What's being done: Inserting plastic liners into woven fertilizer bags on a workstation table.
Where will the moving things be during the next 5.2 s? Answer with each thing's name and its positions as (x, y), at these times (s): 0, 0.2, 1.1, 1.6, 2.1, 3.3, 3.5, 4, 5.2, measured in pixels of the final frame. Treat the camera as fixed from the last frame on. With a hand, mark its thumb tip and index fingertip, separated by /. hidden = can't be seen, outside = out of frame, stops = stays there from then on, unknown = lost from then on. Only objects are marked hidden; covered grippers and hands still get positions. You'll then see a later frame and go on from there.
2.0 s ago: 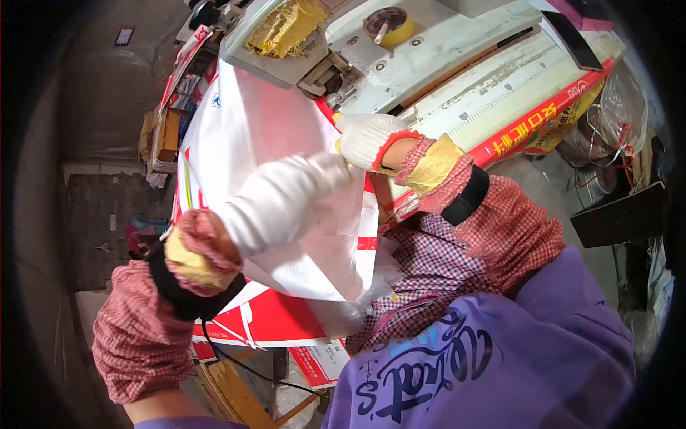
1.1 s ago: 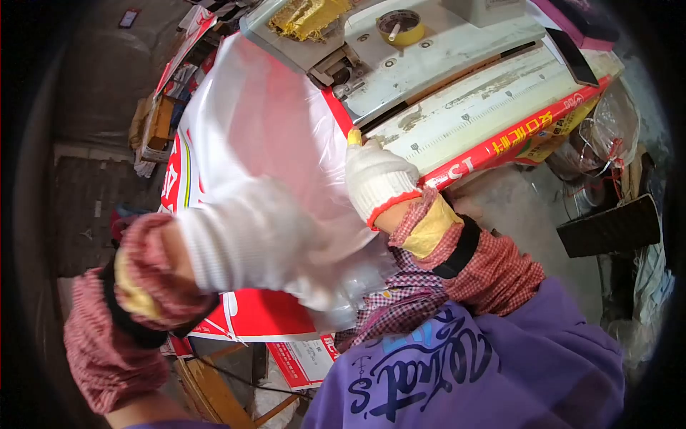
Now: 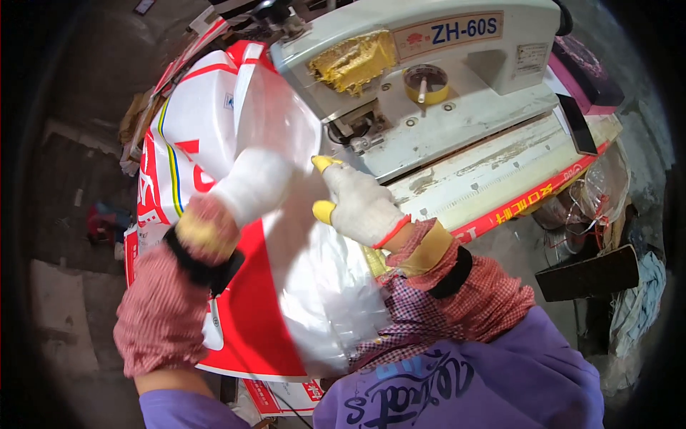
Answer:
red and white woven fertilizer bag with clear liner: (220, 139) (190, 187) (176, 348) (212, 341) (220, 391) (203, 373) (201, 368) (199, 368) (218, 381)
left hand: (286, 189)/(281, 186) (170, 278)/(174, 270) (223, 366)/(231, 349) (210, 375)/(221, 363) outside/(248, 417) outside outside/(286, 428) (274, 428)/(284, 420) (274, 420)/(287, 411)
right hand: (323, 199)/(324, 168) (310, 204)/(303, 194) (254, 206)/(248, 176) (385, 202)/(396, 188) (340, 184)/(326, 197) (265, 279)/(252, 275) (256, 272)/(246, 268) (265, 341)/(258, 337) (263, 221)/(253, 211)

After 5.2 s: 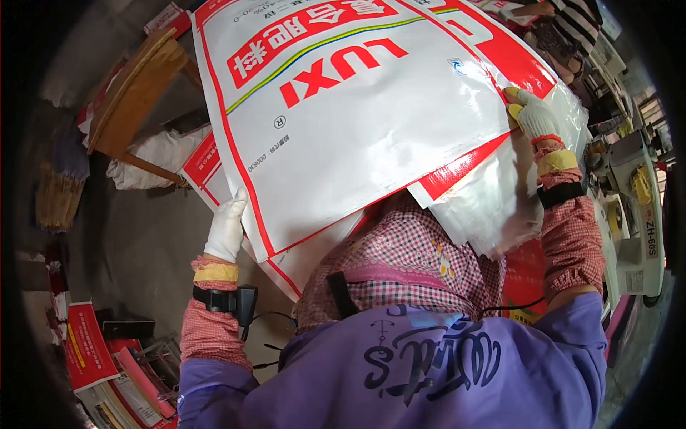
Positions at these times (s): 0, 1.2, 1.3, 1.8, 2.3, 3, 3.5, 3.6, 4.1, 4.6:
red and white woven fertilizer bag with clear liner: (338, 86) (288, 191) (288, 194) (257, 175) stops
red and white woven fertilizer bag with clear liner: (504, 64) (504, 64) (504, 64) (504, 64) (454, 64) (456, 54) (451, 55) (425, 77) (395, 92) (474, 89)
left hand: (239, 191)/(255, 200) (287, 284)/(279, 281) (283, 285)/(274, 278) (415, 174)/(421, 146) (481, 134)/(476, 128) (479, 48)/(477, 37) (491, 126)/(493, 125) (572, 89)/(585, 88) (556, 62)/(556, 60) unknown
right hand: (509, 105)/(505, 91) (379, 222)/(377, 199) (387, 237)/(381, 212) (482, 212)/(474, 201) (502, 151)/(499, 147) (398, 179)/(382, 167) (545, 83)/(537, 72) (526, 66)/(523, 57) (481, 79)/(471, 72) (506, 191)/(497, 175)

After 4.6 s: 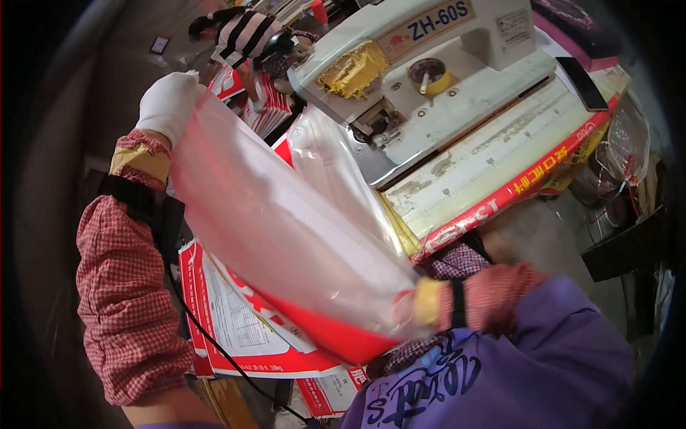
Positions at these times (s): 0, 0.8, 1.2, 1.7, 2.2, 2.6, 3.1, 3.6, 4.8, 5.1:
red and white woven fertilizer bag with clear liner: (289, 263) (302, 275) (358, 275) (365, 277) (351, 225) (338, 225) (305, 247) (288, 212) (283, 195) (298, 183)
left hand: (192, 87)/(189, 87) (206, 85)/(201, 84) (337, 130)/(340, 123) (340, 145)/(342, 143) (288, 79)/(286, 78) (322, 136)/(321, 132) (396, 203)/(392, 208) (394, 344)/(391, 340) (383, 321)/(375, 312) (301, 252)/(289, 245)
right hand: (342, 318)/(337, 308) (344, 262)/(349, 248) (463, 269)/(456, 261) (477, 292)/(475, 278) (376, 184)/(369, 177) (372, 168)/(372, 163) (375, 165)/(372, 162) (375, 202)/(384, 204) (366, 190)/(370, 186) (371, 200)/(374, 197)

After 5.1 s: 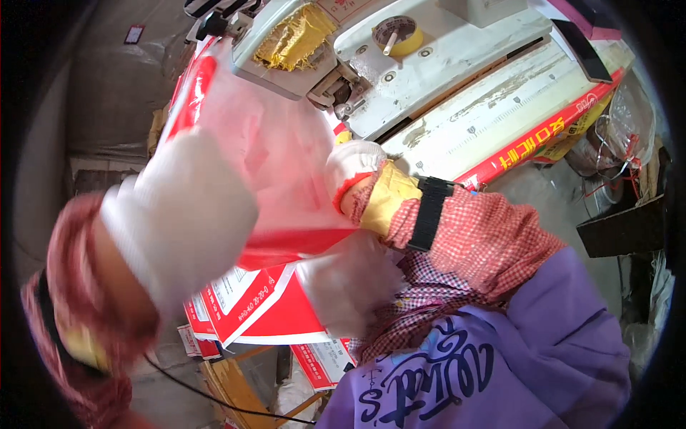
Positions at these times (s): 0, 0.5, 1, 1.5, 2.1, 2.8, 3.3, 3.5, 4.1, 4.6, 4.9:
red and white woven fertilizer bag with clear liner: (268, 161) (248, 153) (261, 181) (253, 150) (250, 171) (194, 158) (217, 233) (272, 241) (266, 331) (334, 370) (351, 359)
left hand: (246, 252)/(233, 246) (293, 274)/(287, 267) (369, 325)/(356, 308) (313, 264)/(323, 256) (387, 284)/(388, 279) (277, 204)/(279, 202) (193, 316)/(194, 307) (255, 333)/(260, 326) (305, 392)/(311, 379) (424, 395)/(429, 395) (432, 388)/(439, 389)
right hand: (341, 175)/(345, 171) (335, 164)/(344, 161) (328, 164)/(335, 159) (340, 186)/(345, 179) (358, 162)/(359, 158) (325, 164)/(313, 128) (255, 371)/(269, 355) (318, 348)/(305, 324) (341, 162)/(338, 166) (336, 318)/(338, 305) (356, 287)/(359, 285)

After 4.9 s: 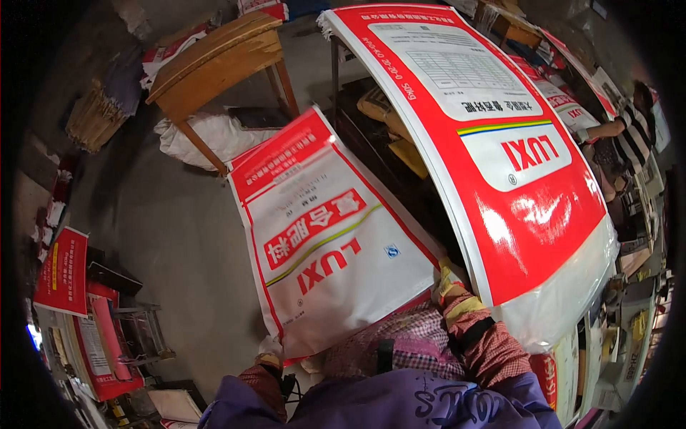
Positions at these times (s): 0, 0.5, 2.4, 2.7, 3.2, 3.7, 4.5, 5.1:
red and white woven fertilizer bag with clear liner: (322, 245) (331, 228) (423, 304) stops
red and white woven fertilizer bag with clear liner: (509, 156) (509, 156) (506, 163) (493, 156) (479, 166) (446, 183) (513, 186) (507, 205)
left hand: (277, 335)/(274, 341) (292, 304)/(290, 307) (575, 217)/(571, 213) (550, 236)/(553, 227) (515, 297)/(516, 299) (593, 242)/(592, 243) unknown
right hand: (431, 261)/(431, 263) (430, 279)/(428, 268) (542, 266)/(552, 256) (487, 281)/(482, 258) (595, 241)/(586, 232) (559, 230)/(554, 215) (529, 334)/(535, 316) (572, 341)/(581, 331)

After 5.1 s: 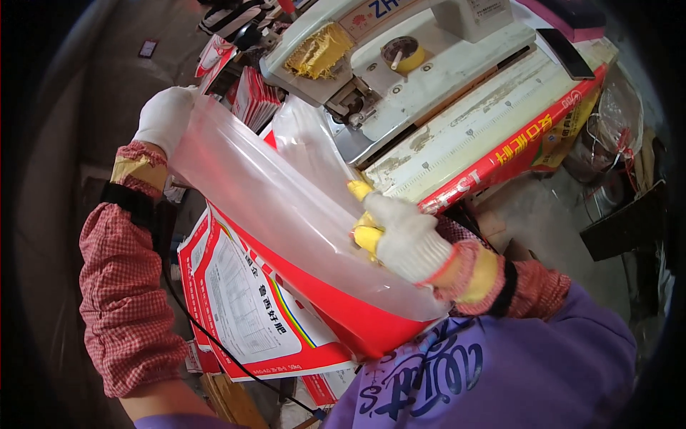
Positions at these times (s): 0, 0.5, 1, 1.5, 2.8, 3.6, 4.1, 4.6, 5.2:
red and white woven fertilizer bag with clear liner: (295, 257) (271, 261) (345, 246) (340, 245) (302, 177) (277, 186) (278, 187) (278, 161) (283, 179)
left hand: (193, 99)/(190, 100) (201, 96)/(198, 95) (319, 116)/(319, 110) (323, 135)/(330, 134) (296, 257)/(280, 252) (327, 302)/(323, 297) (365, 278)/(359, 273) (243, 238)/(249, 217) (393, 290)/(395, 279)
right hand: (358, 232)/(357, 198) (295, 256)/(295, 250) (458, 237)/(451, 233) (457, 268)/(459, 261) (355, 155)/(352, 152) (365, 174)/(365, 164) (356, 175)/(362, 174) (355, 182)/(359, 183) (353, 178)/(355, 175)

